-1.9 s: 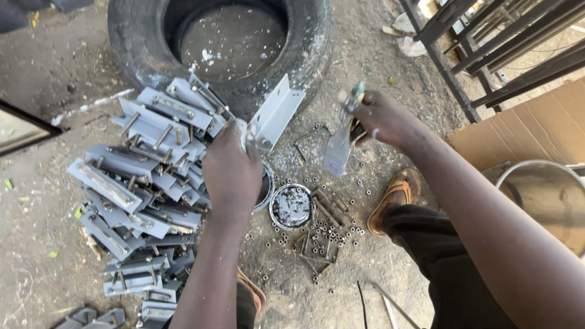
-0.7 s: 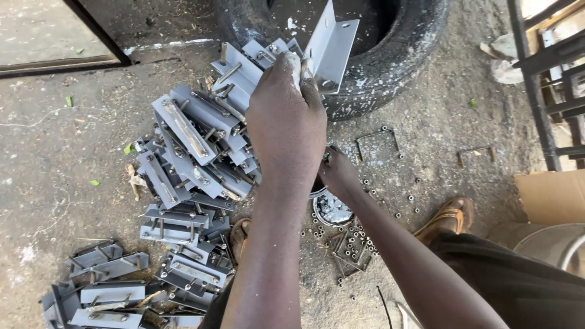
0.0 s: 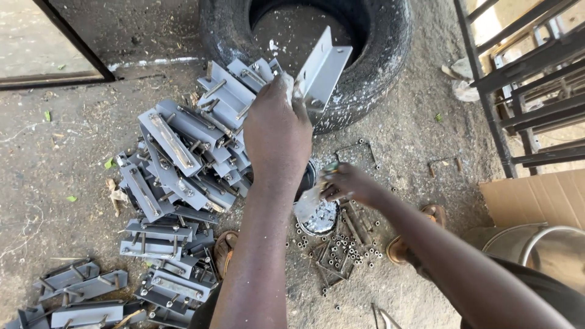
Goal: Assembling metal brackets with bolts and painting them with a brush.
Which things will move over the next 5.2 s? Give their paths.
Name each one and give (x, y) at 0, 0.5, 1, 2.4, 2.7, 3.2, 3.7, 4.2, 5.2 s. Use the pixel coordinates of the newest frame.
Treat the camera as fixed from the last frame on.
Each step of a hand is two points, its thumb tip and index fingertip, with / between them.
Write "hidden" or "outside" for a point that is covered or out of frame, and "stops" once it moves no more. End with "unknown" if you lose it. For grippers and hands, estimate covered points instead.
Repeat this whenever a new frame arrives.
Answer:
grey metal angle bracket: (322, 70) (366, 112) (386, 121) (386, 124) (390, 124) (391, 121) (384, 124) (373, 126) (355, 131)
paintbrush with green-tipped handle: (319, 190) (450, 118) (433, 121) (436, 117) (440, 115) (450, 110) (510, 70) (459, 89) (469, 93)
left hand: (292, 102)/(292, 91) (332, 131)/(329, 121) (339, 141)/(342, 122) (353, 141)/(351, 138) (355, 139)/(352, 129) (351, 140)/(353, 134) (345, 139)/(329, 110) (341, 134)/(317, 115) (342, 137)/(334, 135)
right hand: (335, 170)/(324, 175) (484, 106)/(477, 107) (456, 104)/(445, 108) (462, 97)/(451, 105) (469, 95)/(457, 104) (474, 89)/(457, 102) (534, 61)/(520, 72) (490, 79)/(482, 82) (460, 115)/(462, 99)

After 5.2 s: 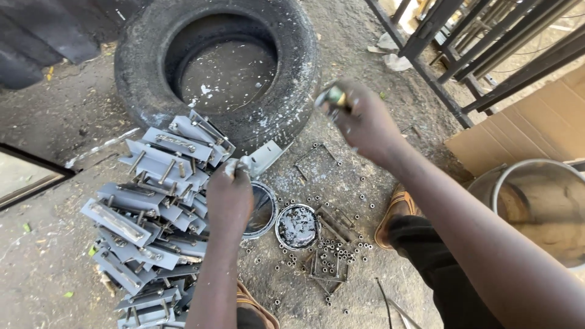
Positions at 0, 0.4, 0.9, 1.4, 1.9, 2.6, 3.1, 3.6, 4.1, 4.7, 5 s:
grey metal angle bracket: (263, 159) (261, 168) (251, 172) (270, 147) (270, 141) (265, 140) (268, 139) (266, 135) (262, 134) (254, 148) (269, 141)
paintbrush with green-tipped handle: (329, 99) (279, 158) (299, 136) (315, 104) (300, 104) (316, 100) (317, 100) (329, 83) (300, 105) (285, 123) (301, 105)
left hand: (248, 171)/(249, 167) (252, 174)/(258, 174) (233, 171)/(229, 179) (246, 167)/(248, 183) (247, 166)/(247, 181) (243, 162)/(242, 180) (248, 164)/(246, 178) (235, 153)/(244, 168) (248, 170)/(250, 175) (249, 160)/(250, 177) (257, 161)/(253, 173)
right hand: (328, 120)/(327, 104) (286, 160)/(275, 149) (313, 122)/(303, 121) (331, 85)/(322, 96) (319, 94)/(309, 91) (330, 97)/(324, 91) (332, 104)/(326, 96) (340, 81)/(331, 80) (312, 103)/(308, 101) (296, 105)/(286, 110) (310, 84)/(307, 97)

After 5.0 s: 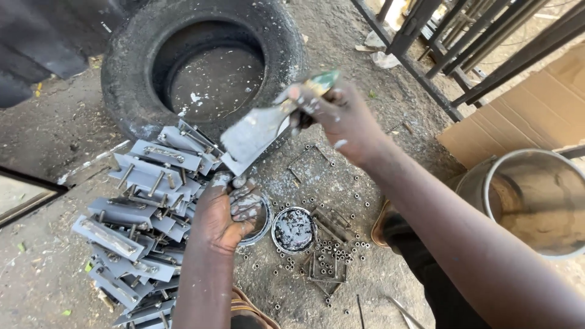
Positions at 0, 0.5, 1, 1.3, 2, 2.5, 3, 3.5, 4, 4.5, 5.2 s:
grey metal angle bracket: (253, 149) (251, 144) (230, 140) (226, 137) (240, 132) (240, 135) (258, 139) (272, 142) (284, 156) (290, 158) (286, 180)
paintbrush with green-tipped handle: (282, 111) (282, 108) (320, 134) (341, 226) (331, 207) (346, 132) (340, 150) (330, 154) (330, 149) (326, 140) (317, 155)
square steel U-bolt: hidden hidden hidden hidden (317, 200) (310, 128) (298, 151) (300, 155) (298, 158) (291, 159) (285, 175)
left hand: (242, 170)/(239, 181) (224, 164)/(236, 176) (219, 172)/(215, 187) (222, 171)/(219, 182) (225, 176)/(220, 189) (220, 170)/(216, 191) (233, 160)/(234, 184) (247, 167)/(243, 186) (262, 175)/(255, 193) (263, 170)/(278, 182) (278, 196)/(282, 206)
right hand: (289, 90)/(288, 102) (296, 94)/(292, 96) (316, 153)/(312, 137) (319, 235)/(322, 227) (332, 199)/(326, 195) (323, 138)/(315, 133) (315, 154)/(314, 156) (312, 154)/(304, 155) (307, 152)/(300, 146) (306, 154)/(303, 128) (302, 169)/(300, 164)

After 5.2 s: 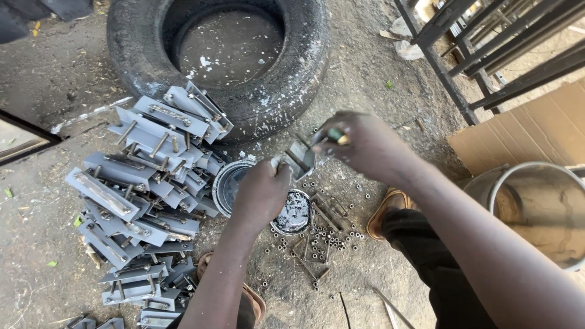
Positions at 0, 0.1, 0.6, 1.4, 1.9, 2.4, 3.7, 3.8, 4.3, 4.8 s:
grey metal angle bracket: (300, 158) (307, 171) (295, 167) (270, 147) (216, 144) (172, 137) (156, 127) (162, 125) (211, 119) (217, 121)
paintbrush with green-tipped handle: (338, 136) (324, 149) (316, 152) (310, 199) (321, 136) (260, 176) (264, 171) (282, 145) (274, 135) (263, 145)
square steel U-bolt: (301, 153) (307, 165) (290, 167) (270, 155) (201, 145) (154, 138) (142, 132) (145, 130) (195, 122) (202, 126)
left hand: (290, 173)/(290, 185) (297, 184)/(294, 202) (282, 169)/(273, 169) (271, 158)/(279, 162) (211, 158)/(221, 161) (166, 153)/(187, 154) (144, 146)/(167, 138) (157, 142)/(179, 136) (209, 142)/(220, 137) (227, 143)/(232, 137)
right hand: (320, 149)/(317, 143) (308, 166)/(309, 157) (301, 163)/(307, 168) (280, 165)/(280, 167) (339, 102)/(331, 118) (269, 178)/(271, 178) (268, 167)/(272, 167) (288, 147)/(288, 140) (284, 150)/(290, 145) (278, 156)/(277, 154)

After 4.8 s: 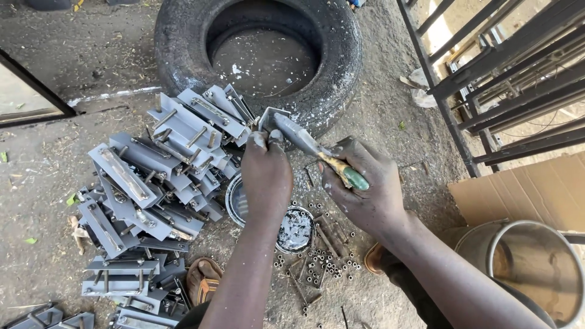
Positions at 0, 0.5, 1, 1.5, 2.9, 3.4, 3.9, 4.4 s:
grey metal angle bracket: (272, 123) (277, 125) (281, 130) (283, 132) (275, 143) (290, 147) (285, 138) (289, 144)
paintbrush with green-tipped handle: (321, 153) (328, 143) (330, 142) (339, 137) (340, 142) (358, 149) (359, 144) (354, 131)
square steel U-bolt: (257, 125) (263, 126) (269, 130) (268, 134) (260, 138) (280, 141) (278, 131) (269, 127)
left hand: (280, 145)/(279, 141) (278, 148)/(282, 142) (283, 154)/(289, 149) (288, 142)/(293, 140) (267, 147)/(271, 152) (275, 142)/(281, 147) (276, 139)/(285, 148) (268, 135)/(276, 140)
right hand: (333, 166)/(334, 163) (328, 165)/(334, 162) (335, 160)/(336, 157) (345, 153)/(344, 155) (359, 142)/(345, 139) (374, 146)/(362, 140) (367, 144)/(361, 145) (372, 130)/(365, 127)

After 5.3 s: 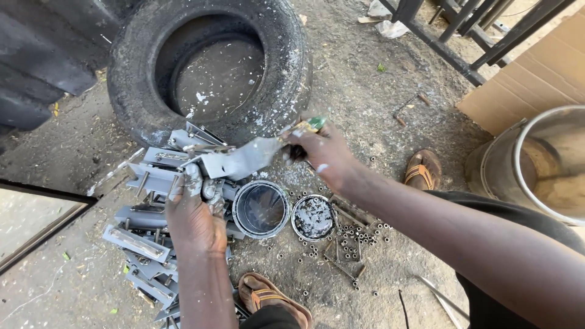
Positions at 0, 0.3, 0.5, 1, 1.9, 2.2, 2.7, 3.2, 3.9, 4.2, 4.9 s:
grey metal angle bracket: (215, 166) (213, 163) (214, 167) (222, 184) (229, 189) (223, 187) (230, 184) (232, 174) (229, 179) (236, 179) (242, 176)
paintbrush with green-tipped handle: (276, 143) (261, 132) (266, 137) (299, 136) (361, 269) (341, 237) (344, 196) (321, 190) (316, 192) (314, 194) (308, 197)
square steel U-bolt: (196, 155) (191, 154) (192, 158) (207, 181) (214, 188) (209, 183) (207, 173) (213, 162) (206, 166) (216, 164) (223, 167)
square steel U-bolt: (348, 253) (348, 253) (348, 253) (348, 253) (342, 251) (329, 231) (296, 185) (276, 180) (270, 186) stops
left hand: (193, 169)/(200, 161) (195, 170)/(199, 161) (197, 172)/(199, 165) (208, 190)/(214, 186) (221, 199)/(226, 196) (211, 194)/(216, 187) (208, 194)/(211, 182) (205, 177)/(221, 178) (198, 174)/(217, 183) (205, 179)/(221, 176) (233, 181)/(238, 175)
right hand: (291, 140)/(292, 131) (279, 123)/(272, 122) (285, 129)/(278, 126) (301, 124)/(294, 125) (343, 264)/(344, 252) (332, 240)/(333, 229) (311, 187)/(308, 182) (295, 183)/(294, 177) (287, 187)/(285, 180) (282, 187)/(280, 183) (279, 181)/(277, 176)

